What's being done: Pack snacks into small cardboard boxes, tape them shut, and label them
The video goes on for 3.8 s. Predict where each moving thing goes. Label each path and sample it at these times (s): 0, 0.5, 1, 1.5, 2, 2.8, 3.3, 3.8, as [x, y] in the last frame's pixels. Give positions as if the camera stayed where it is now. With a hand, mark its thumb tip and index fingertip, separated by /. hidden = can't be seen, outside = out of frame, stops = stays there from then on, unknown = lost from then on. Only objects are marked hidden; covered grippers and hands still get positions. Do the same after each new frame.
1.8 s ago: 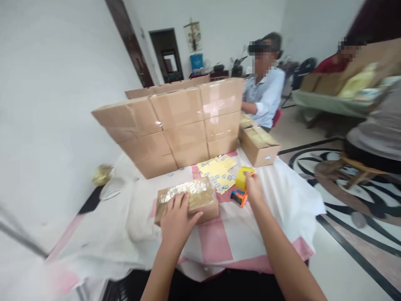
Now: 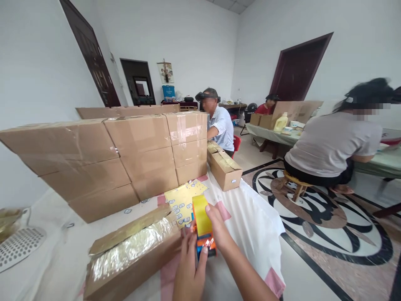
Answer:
orange and blue tape dispenser with yellow roll: [202, 225] [196, 230] [202, 221] [213, 213] [217, 208] [234, 248] [240, 204] [237, 201]
left hand: [199, 248]/[195, 233] [194, 244]/[191, 238] [201, 235]/[198, 234] [213, 222]/[212, 229] [219, 225]/[216, 228] [200, 277]/[198, 283] outside outside
right hand: [205, 204]/[196, 212] [198, 225]/[187, 222] [204, 210]/[195, 212] unknown

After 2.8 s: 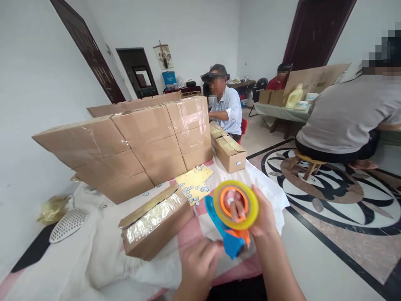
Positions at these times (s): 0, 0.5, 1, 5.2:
orange and blue tape dispenser with yellow roll: [232, 216] [243, 182] stops
left hand: [207, 239]/[206, 243] [149, 276]/[148, 268] [133, 280]/[136, 269] unknown
right hand: [250, 187]/[237, 205] [249, 169]/[243, 173] [239, 196]/[244, 197] unknown

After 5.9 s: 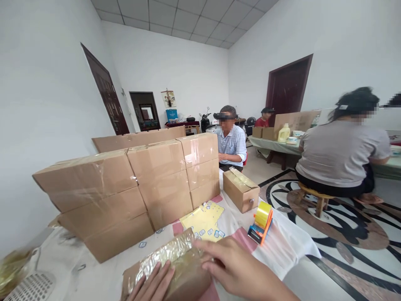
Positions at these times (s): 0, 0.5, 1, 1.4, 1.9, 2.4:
small cardboard box: [168, 269] [168, 281] [173, 276] [176, 273] [170, 275] [169, 271]
strip of clear tape: hidden [169, 251] [167, 255] [168, 260] [164, 264] [171, 255]
right hand: [203, 266]/[190, 255] [167, 248]/[168, 243] [158, 255]/[160, 250] [169, 260]/[165, 258] [168, 261]/[159, 246] [167, 246]/[177, 240]

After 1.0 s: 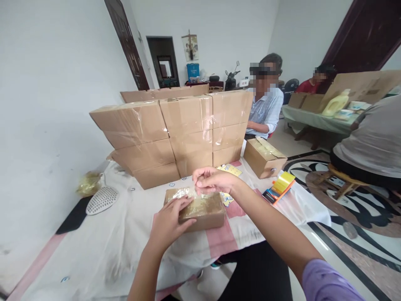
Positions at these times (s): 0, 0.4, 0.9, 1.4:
strip of clear tape: [200, 191] [197, 197] [194, 199] [198, 195]
left hand: [192, 217]/[189, 203] [194, 217]/[197, 203] [193, 216]/[198, 207] [193, 217]/[200, 208]
right hand: [195, 189]/[194, 187] [198, 196]/[195, 195] [197, 197]/[189, 186] [195, 188]/[202, 186]

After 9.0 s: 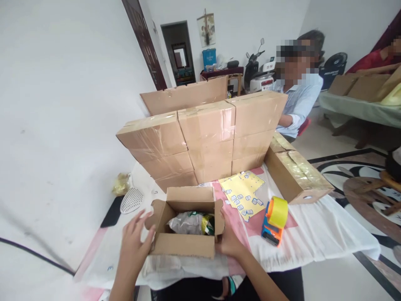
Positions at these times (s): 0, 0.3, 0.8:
left hand: [152, 227]/[151, 216] [169, 249]/[168, 231] [171, 227]/[158, 218]
right hand: [212, 243]/[216, 210] [217, 223]/[210, 214] [209, 213]/[205, 200]

